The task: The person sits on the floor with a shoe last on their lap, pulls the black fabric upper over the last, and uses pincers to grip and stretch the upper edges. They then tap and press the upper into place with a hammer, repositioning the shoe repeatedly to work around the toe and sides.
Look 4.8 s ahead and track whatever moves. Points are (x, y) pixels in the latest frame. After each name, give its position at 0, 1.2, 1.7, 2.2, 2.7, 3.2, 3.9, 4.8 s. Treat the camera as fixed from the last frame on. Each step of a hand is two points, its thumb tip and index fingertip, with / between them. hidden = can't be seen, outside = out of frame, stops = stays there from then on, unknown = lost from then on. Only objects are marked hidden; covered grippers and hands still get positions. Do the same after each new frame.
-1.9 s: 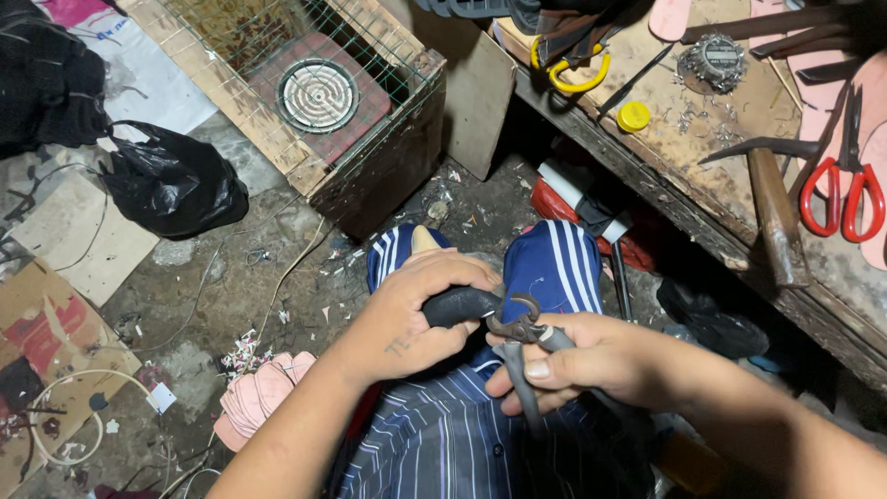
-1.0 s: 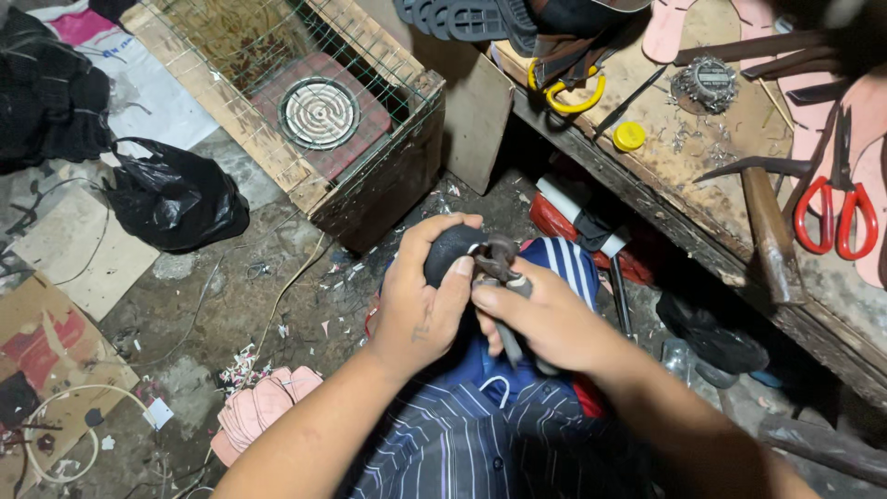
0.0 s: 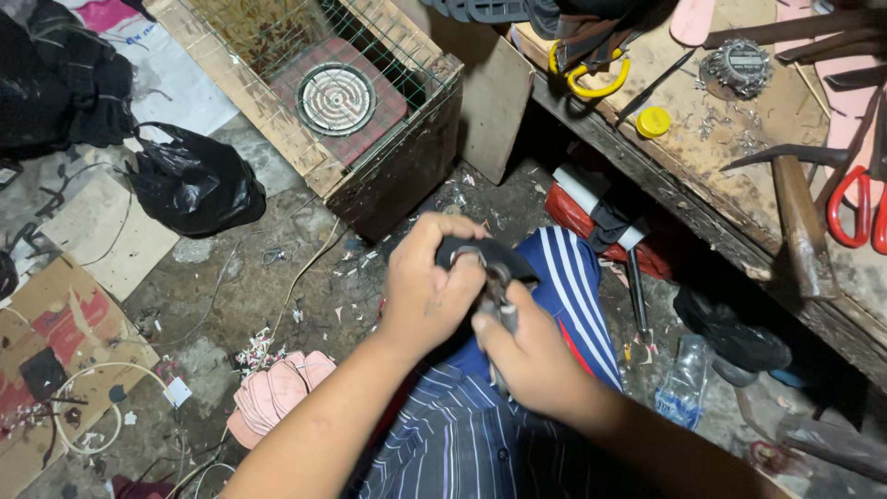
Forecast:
shoe last with black upper: (482, 259) (610, 290) (565, 265) (562, 279) (596, 287) (559, 279) (549, 294) (514, 278)
grey-handled metal pincers: (502, 305) (640, 321) (592, 315) (571, 335) (608, 322) (559, 319) (565, 334) (531, 325)
left hand: (470, 256)/(465, 235) (615, 317)/(620, 267) (586, 284)/(574, 255) (564, 286)/(569, 251) (592, 309)/(597, 266) (555, 290)/(568, 251) (544, 312)/(547, 272) (509, 287)/(514, 259)
right hand: (481, 326)/(478, 309) (625, 336)/(643, 319) (583, 342)/(604, 302) (551, 355)/(536, 322) (600, 352)/(610, 340) (547, 348)/(570, 319) (552, 361)/(544, 355) (513, 348)/(500, 338)

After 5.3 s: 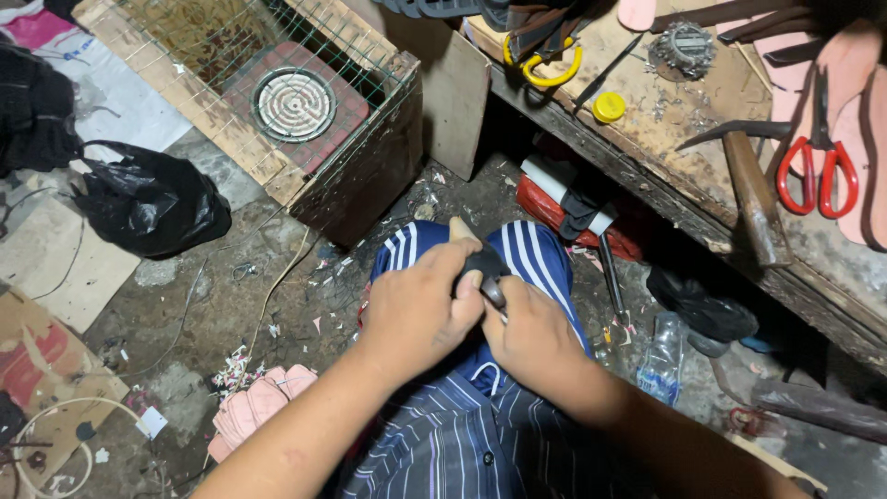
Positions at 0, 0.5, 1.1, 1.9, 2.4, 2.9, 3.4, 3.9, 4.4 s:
shoe last with black upper: (482, 261) (470, 262) (472, 260) (477, 260) (463, 256) (460, 258) (457, 255) stops
grey-handled metal pincers: (495, 298) (472, 327) (483, 320) (469, 304) (451, 315) (447, 304) (444, 312) (451, 316) (454, 307)
left hand: (477, 279)/(475, 247) (447, 281)/(447, 253) (454, 285)/(445, 256) (454, 284)/(472, 252) (432, 269)/(435, 242) (439, 280)/(432, 257) (423, 267)/(422, 251) (419, 264)/(416, 249) (420, 273)/(417, 253)
right hand: (480, 301)/(499, 287) (464, 347)/(444, 340) (473, 346)/(466, 344) (468, 334)/(479, 307) (442, 331)/(421, 322) (451, 317)/(456, 299) (439, 325)/(420, 323) (454, 342)/(445, 325) (456, 330)/(439, 322)

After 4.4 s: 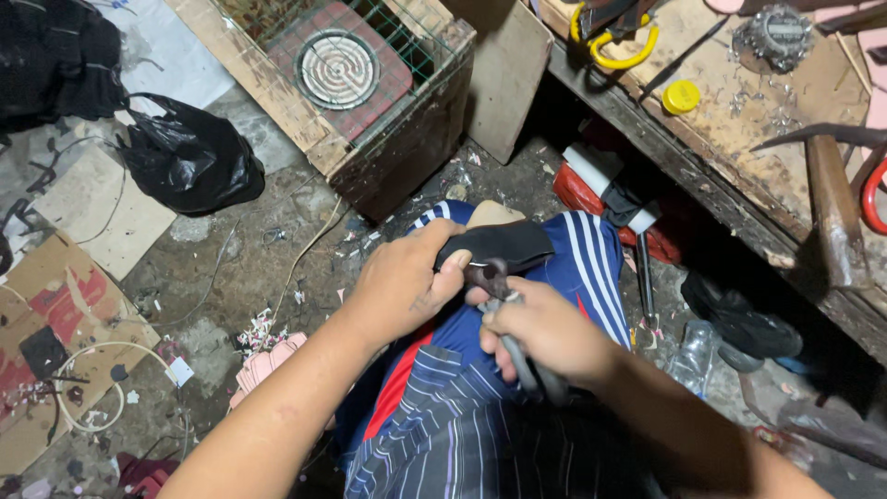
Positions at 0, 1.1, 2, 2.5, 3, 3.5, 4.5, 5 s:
shoe last with black upper: (496, 244) (493, 249) (499, 247) (502, 255) (505, 291) (525, 283) stops
grey-handled metal pincers: (499, 299) (477, 289) (477, 290) (583, 373) (595, 373) stops
wooden-handled cobbler's hammer: (832, 198) (832, 198) (832, 198) (832, 198) (824, 172) (754, 285) (667, 237) (637, 239)
left hand: (463, 259)/(460, 238) (466, 275)/(451, 253) (473, 271)/(436, 264) (469, 295)/(436, 278) (528, 236)/(519, 232) (552, 169)/(574, 219) (559, 177)/(585, 216) (557, 184)/(574, 223)
right hand: (491, 320)/(473, 310) (474, 303)/(486, 296) (465, 302)/(487, 299) (579, 399)/(571, 341) (775, 217)/(842, 190) (655, 310)/(650, 296) (657, 265)/(641, 261) (609, 271)/(626, 257)

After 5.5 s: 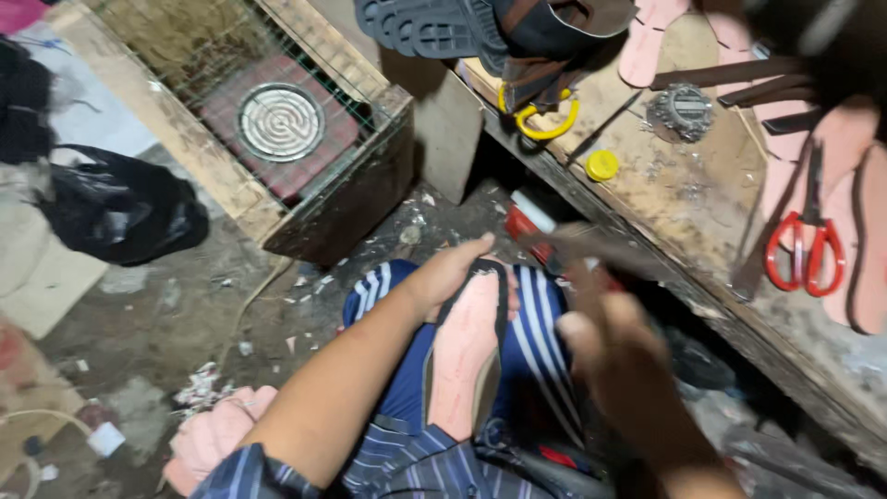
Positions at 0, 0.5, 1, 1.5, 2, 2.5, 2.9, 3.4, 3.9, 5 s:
shoe last with black upper: (467, 347) (468, 347) (427, 320) (377, 361) (402, 339) (410, 330) (424, 318) (333, 367) (346, 334) (443, 385)
wooden-handled cobbler's hammer: (586, 288) (534, 303) (630, 314) (565, 363) (489, 350) (482, 388) (410, 376) (576, 381) (598, 260) (700, 269)
left hand: (494, 237)/(513, 283) (490, 229)/(513, 268) (453, 366)/(463, 307) (412, 382)/(408, 326) (339, 309)/(355, 286) (380, 333)/(372, 293) (378, 330)/(358, 295) (363, 383)/(342, 321) (359, 354)/(325, 291) (431, 441)/(433, 305)
right hand: (568, 332)/(574, 325) (550, 334)/(556, 327) (620, 344)/(619, 304) (533, 387)/(542, 321) (498, 396)/(498, 385) (443, 401)/(458, 388) (423, 399)/(447, 369) (547, 411)/(565, 332) (598, 313)/(622, 248) (463, 388)/(466, 307)

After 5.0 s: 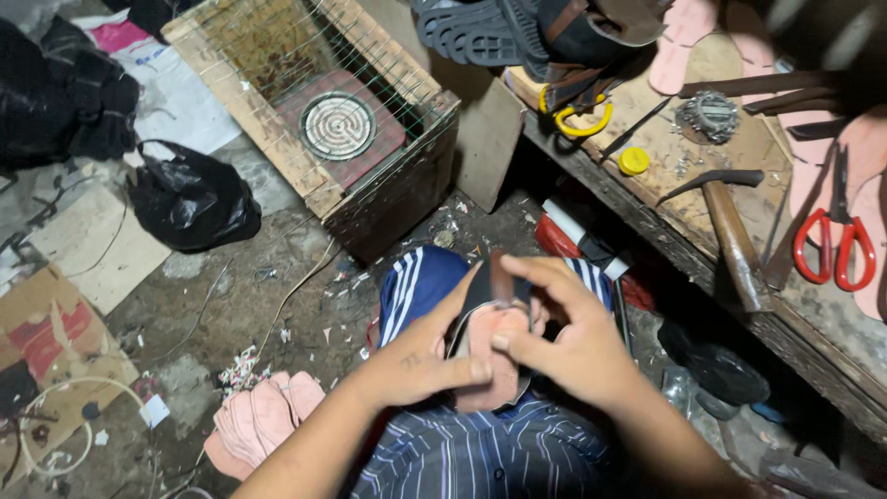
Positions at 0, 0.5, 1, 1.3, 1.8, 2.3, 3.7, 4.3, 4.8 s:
shoe last with black upper: (492, 333) (500, 333) (526, 355) (539, 355) (539, 337) (459, 326) (519, 279) (462, 207) (433, 267)
grey-handled metal pincers: hidden hidden hidden hidden hidden (560, 391) (578, 332) (499, 241) (488, 325)
left hand: (484, 371)/(485, 264) (511, 395)/(506, 262) (543, 377)/(547, 292) (561, 376)/(564, 295) (567, 374)/(539, 276) (491, 365)/(439, 246) (519, 308)/(504, 214) (473, 245)/(451, 149) (425, 308)/(432, 219)
right hand: (508, 340)/(513, 269) (521, 362)/(525, 330) (567, 354)/(559, 335) (576, 320)/(580, 314) (556, 340)/(562, 332) (566, 420)/(575, 372) (553, 349)/(578, 317) (473, 250)/(501, 233) (492, 341)/(461, 317)

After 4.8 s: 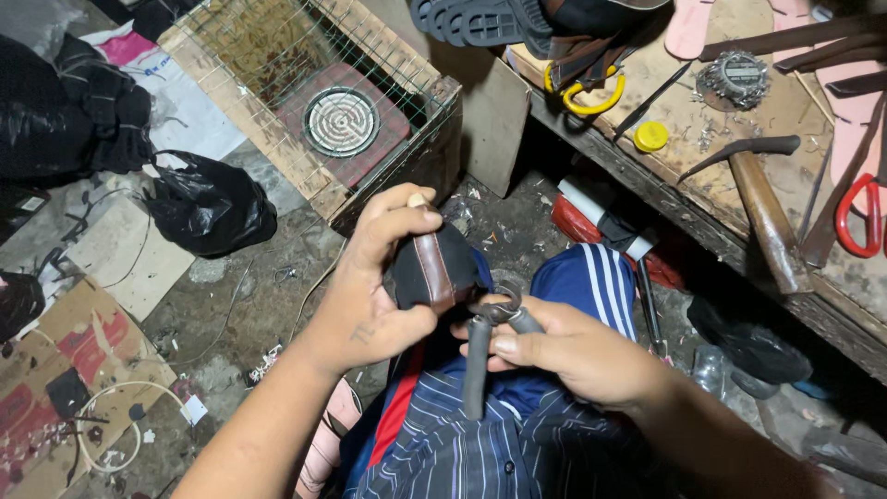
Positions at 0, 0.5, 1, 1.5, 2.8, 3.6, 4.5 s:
shoe last with black upper: (434, 270) (469, 293) (454, 262) (504, 264) (412, 238) (458, 316) (506, 276)
grey-handled metal pincers: (499, 324) (522, 363) (547, 325) (584, 281) (533, 313) (538, 362) (571, 341)
left hand: (429, 312)/(429, 220) (456, 339)/(489, 253) (459, 302)/(455, 189) (516, 286)/(472, 214) (435, 277)/(404, 173) (458, 361)/(491, 266) (502, 315)/(525, 228)
right hand: (504, 340)/(472, 314) (551, 395)/(520, 343) (529, 349)/(513, 318) (531, 305)/(565, 272) (513, 334)/(501, 305) (540, 386)/(500, 381) (545, 341)/(546, 344)

